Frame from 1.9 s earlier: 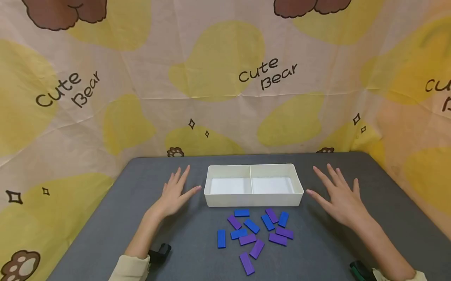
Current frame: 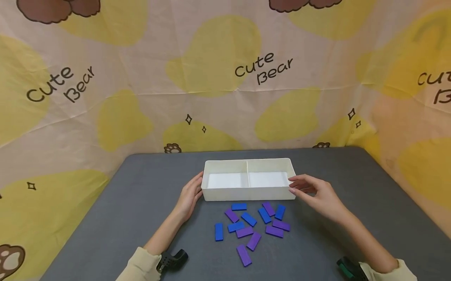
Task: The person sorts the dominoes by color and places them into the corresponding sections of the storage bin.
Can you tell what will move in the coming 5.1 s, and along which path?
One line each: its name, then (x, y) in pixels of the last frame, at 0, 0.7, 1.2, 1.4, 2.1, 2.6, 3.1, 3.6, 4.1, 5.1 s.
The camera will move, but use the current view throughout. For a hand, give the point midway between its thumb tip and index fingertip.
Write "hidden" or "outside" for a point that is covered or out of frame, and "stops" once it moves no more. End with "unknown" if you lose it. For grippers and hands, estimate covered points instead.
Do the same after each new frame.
purple domino: (268, 209) (268, 209) (268, 209) (268, 209) (269, 208) (269, 209) (272, 206) (270, 204) (265, 199) (251, 185)
right hand: (288, 187) (275, 201) (271, 205) (269, 207) (265, 210) (266, 211) (269, 208) (267, 207) (262, 202) (248, 189)

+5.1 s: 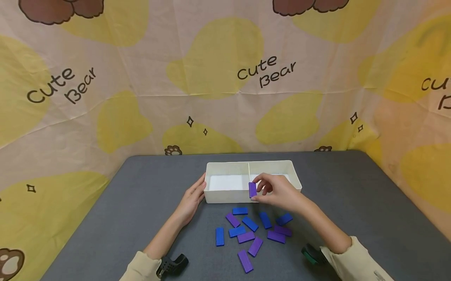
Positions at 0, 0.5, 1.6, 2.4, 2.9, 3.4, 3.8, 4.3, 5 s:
purple domino: (253, 190) (244, 184) (225, 178) (217, 178) (210, 179) (210, 179) (211, 181) stops
right hand: (250, 193) (242, 187) (222, 180) (214, 179) (208, 180) (208, 181) stops

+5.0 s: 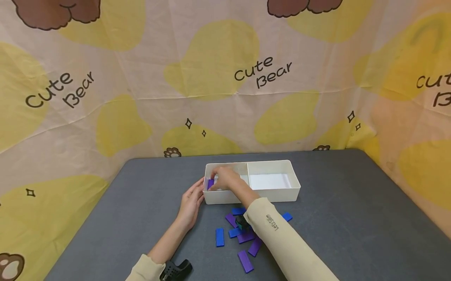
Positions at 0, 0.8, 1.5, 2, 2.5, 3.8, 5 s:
right hand: (208, 186) (214, 182) (219, 181) (234, 183) (247, 192) (281, 219) (282, 236)

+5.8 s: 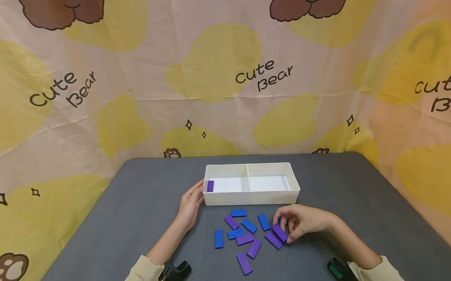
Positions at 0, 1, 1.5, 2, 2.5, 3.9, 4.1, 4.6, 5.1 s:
purple domino: (280, 233) (272, 216) (264, 202) (254, 191) (246, 184) (223, 177) (222, 178) (218, 181) (218, 184)
right hand: (279, 236) (270, 217) (262, 204) (253, 194) (245, 187) (221, 178) (219, 179) (216, 183) (216, 186)

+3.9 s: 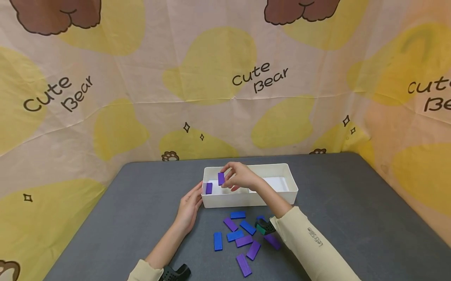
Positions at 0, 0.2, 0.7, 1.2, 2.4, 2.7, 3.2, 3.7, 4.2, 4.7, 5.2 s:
purple domino: (221, 179) (220, 180) (217, 183) (216, 186) stops
right hand: (219, 181) (217, 182) (215, 185) (214, 188) (213, 190) (212, 190) (212, 190) (214, 186) (217, 183) (223, 183) (231, 184)

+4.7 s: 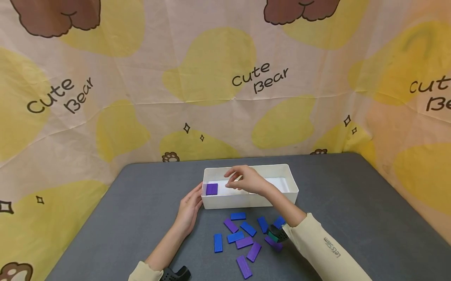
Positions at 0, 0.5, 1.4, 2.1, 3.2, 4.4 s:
right hand: (223, 183) (231, 185) (254, 203) (266, 229) (272, 244) (271, 237)

